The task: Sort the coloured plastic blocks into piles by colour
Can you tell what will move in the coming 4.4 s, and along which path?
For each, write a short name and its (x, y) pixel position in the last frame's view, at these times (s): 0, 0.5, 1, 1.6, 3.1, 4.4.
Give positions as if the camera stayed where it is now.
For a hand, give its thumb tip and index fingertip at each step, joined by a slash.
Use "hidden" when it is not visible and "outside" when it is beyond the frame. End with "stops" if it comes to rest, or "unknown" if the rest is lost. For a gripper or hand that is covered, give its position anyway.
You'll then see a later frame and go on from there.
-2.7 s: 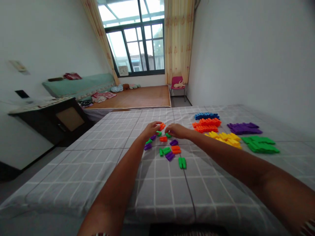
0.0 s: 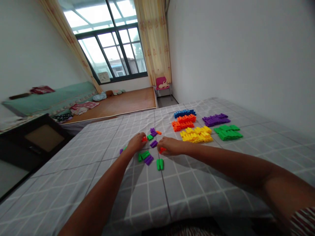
orange plastic block: (145, 139) (144, 139) (156, 133) hidden hidden hidden
orange plastic block: (162, 149) (183, 120) (179, 121) hidden hidden hidden
small orange plastic block: (159, 132) (159, 132) (159, 132) (158, 132) (190, 120) hidden
short purple plastic block: (132, 143) (132, 143) (132, 143) (132, 143) hidden (143, 139)
left hand: (145, 141)/(146, 139) (145, 142)/(146, 139) (158, 137)/(158, 131) (163, 133)/(164, 126) (138, 143)/(141, 141) (141, 141)/(143, 140)
right hand: (164, 153)/(160, 154) (185, 124)/(180, 121) (177, 124)/(176, 123) (193, 120)/(192, 118) (188, 121)/(189, 120) (152, 139)/(152, 137)

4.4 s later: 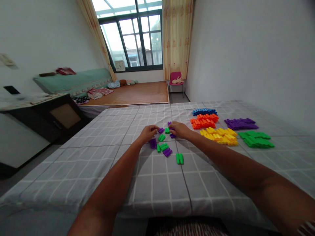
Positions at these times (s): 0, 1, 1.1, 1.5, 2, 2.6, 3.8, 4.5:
purple plastic block: (173, 136) (173, 136) (175, 134) (182, 130) (244, 112) (232, 118) hidden hidden
purple plastic block: (171, 127) (171, 127) (171, 127) (171, 127) (171, 127) (171, 127) (171, 128) (245, 113)
green plastic block: (161, 138) (165, 131) (166, 130) (166, 129) (162, 133) stops
left hand: (159, 131)/(160, 131) (163, 132)/(164, 129) (162, 132)/(164, 128) (163, 133)/(163, 129) (161, 134)/(162, 131) (161, 134)/(162, 131) (150, 131)/(154, 130) (150, 131)/(151, 130)
right hand: (169, 132)/(169, 130) (179, 131)/(176, 130) (176, 134)/(173, 131) (179, 132)/(176, 128) (242, 114)/(244, 113) (230, 116)/(235, 116) (173, 132)/(169, 131) (246, 117)/(239, 112)

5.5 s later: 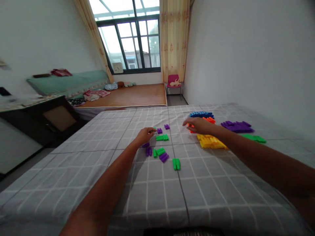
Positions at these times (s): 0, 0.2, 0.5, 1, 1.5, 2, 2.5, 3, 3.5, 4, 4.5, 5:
short purple plastic block: (167, 127) (167, 127) (167, 127) (167, 127) (167, 127) (167, 127) (167, 127) (233, 112) hidden hidden hidden hidden
short purple plastic block: (159, 130) (159, 130) (161, 129) (230, 112) (234, 120) hidden hidden hidden hidden hidden hidden hidden
green plastic block: (159, 138) (159, 138) (159, 138) (159, 138) (159, 138) (159, 138) (159, 138) (159, 138) (159, 138) (159, 138) (170, 129) (232, 127)
purple plastic block: (146, 145) (146, 145) (146, 145) (146, 145) (146, 145) (146, 145) (146, 145) (147, 142) (146, 143) (159, 140) stops
left hand: (153, 134)/(156, 132) (149, 135)/(152, 133) (149, 135)/(152, 135) (150, 135)/(151, 134) (150, 134)/(150, 134) (149, 135)/(151, 134) (150, 136)/(152, 135) (149, 144)/(152, 141) (147, 147)/(149, 143) (161, 135)/(161, 133) (169, 131)/(171, 129) (224, 129)/(228, 128)
right hand: (189, 127)/(183, 126) (168, 133)/(162, 130) (163, 133)/(158, 130) (226, 113)/(225, 110) (237, 124)/(229, 120) (207, 110)/(203, 110) (167, 130)/(165, 129) (231, 118)/(226, 113) (239, 121)/(237, 117) (183, 154)/(180, 155) (185, 146)/(179, 143) (181, 148)/(178, 145)

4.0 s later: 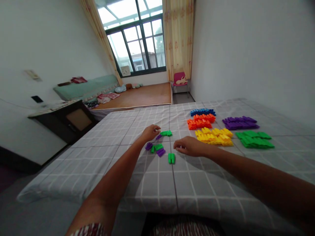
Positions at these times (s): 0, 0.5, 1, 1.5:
green plastic block: (164, 134) (168, 126) (227, 123) (200, 104)
left hand: (160, 132)/(161, 130) (167, 128)/(169, 126) (220, 125)/(224, 124) (197, 109)/(202, 103)
right hand: (178, 149)/(175, 150) (181, 142)/(176, 140) (178, 144)/(175, 142) (173, 133)/(171, 132)

